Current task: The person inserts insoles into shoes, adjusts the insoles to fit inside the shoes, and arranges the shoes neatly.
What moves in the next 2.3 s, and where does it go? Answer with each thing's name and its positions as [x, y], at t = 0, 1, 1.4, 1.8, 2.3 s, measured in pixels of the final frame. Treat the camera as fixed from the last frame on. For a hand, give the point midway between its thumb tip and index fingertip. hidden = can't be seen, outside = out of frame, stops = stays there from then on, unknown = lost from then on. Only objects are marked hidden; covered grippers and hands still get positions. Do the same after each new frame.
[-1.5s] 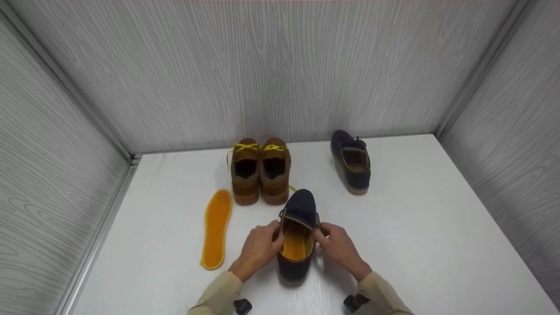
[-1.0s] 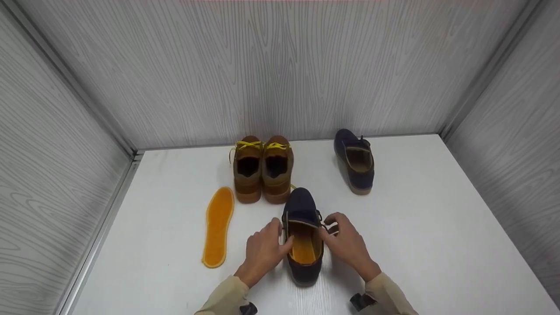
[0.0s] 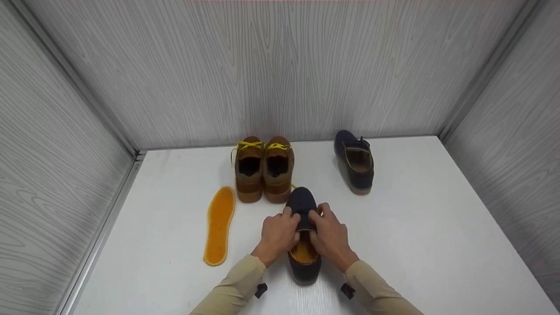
navy blue shoe: [303, 234] [303, 234] [303, 234] [303, 234] [310, 215]
left hand: [292, 220] [294, 221] [284, 241] [287, 248] [291, 230]
right hand: [307, 220] [306, 221] [317, 233] [315, 244] [320, 227]

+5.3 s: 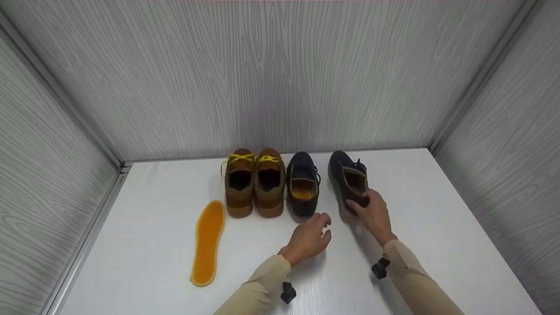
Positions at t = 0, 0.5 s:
navy blue shoe: [349, 183] [344, 199]
left hand: [325, 223] [303, 236]
right hand: [350, 197] [356, 227]

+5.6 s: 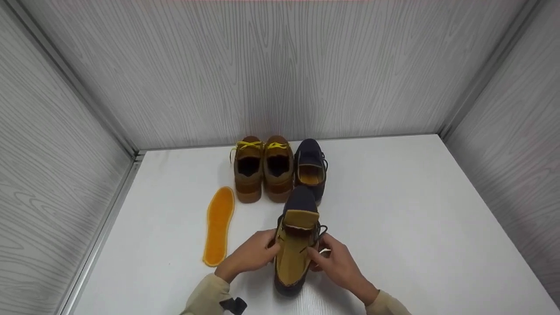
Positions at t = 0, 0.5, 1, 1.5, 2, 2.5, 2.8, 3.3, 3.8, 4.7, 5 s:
navy blue shoe: [297, 239] [310, 240] stops
orange insole: [219, 226] [219, 226] [219, 226] [219, 226] [219, 225] [219, 226] [217, 226] [213, 229] [244, 237] [296, 241] [304, 237]
left hand: [280, 240] [285, 223] [286, 221] [243, 210] [218, 214] [216, 216] [214, 218] [213, 219] [243, 231] [281, 236] [289, 234]
right hand: [306, 242] [305, 250] [299, 255] [294, 256] stops

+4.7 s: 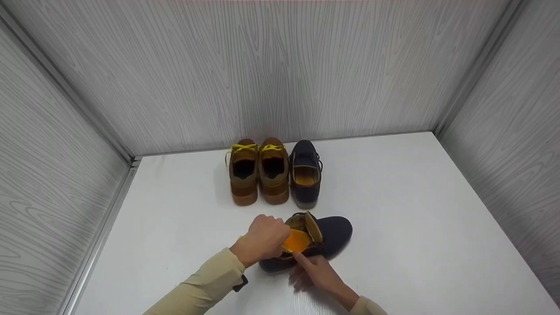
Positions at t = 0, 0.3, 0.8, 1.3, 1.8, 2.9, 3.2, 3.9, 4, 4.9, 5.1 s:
navy blue shoe: [306, 242] [307, 240] [309, 240] [314, 238] [316, 238] [316, 238] [316, 237] [314, 237] [314, 238] [316, 250] [326, 251]
orange insole: [291, 242] [298, 238] [301, 240] [304, 242] [307, 243] [306, 243] [307, 243] [301, 242] [301, 242] [314, 260] [328, 260]
left hand: [276, 238] [285, 235] [302, 235] [312, 235] [302, 238] [290, 242] [289, 243] [290, 217] [288, 215] [298, 259] [311, 264]
right hand: [290, 260] [290, 261] [289, 263] [291, 261] [293, 261] [294, 262] [294, 262] [292, 260] [292, 261] [326, 265] [340, 262]

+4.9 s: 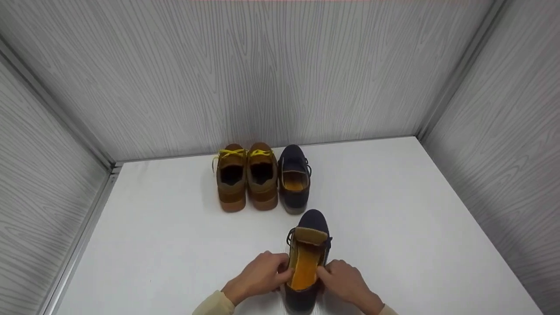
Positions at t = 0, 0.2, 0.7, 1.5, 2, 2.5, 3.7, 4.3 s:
navy blue shoe: [307, 257] [317, 258] [320, 257] [320, 258] [320, 258] [320, 258] [325, 252] [338, 196]
orange insole: [305, 267] [319, 267] [322, 269] [323, 279] [322, 279] [322, 279] [327, 270] [339, 208]
left hand: [289, 267] [302, 271] [300, 239] [310, 243] [309, 245] [309, 248] [315, 265] [327, 208]
right hand: [317, 272] [331, 269] [334, 239] [322, 240] [322, 245] [324, 246] [336, 257] [347, 206]

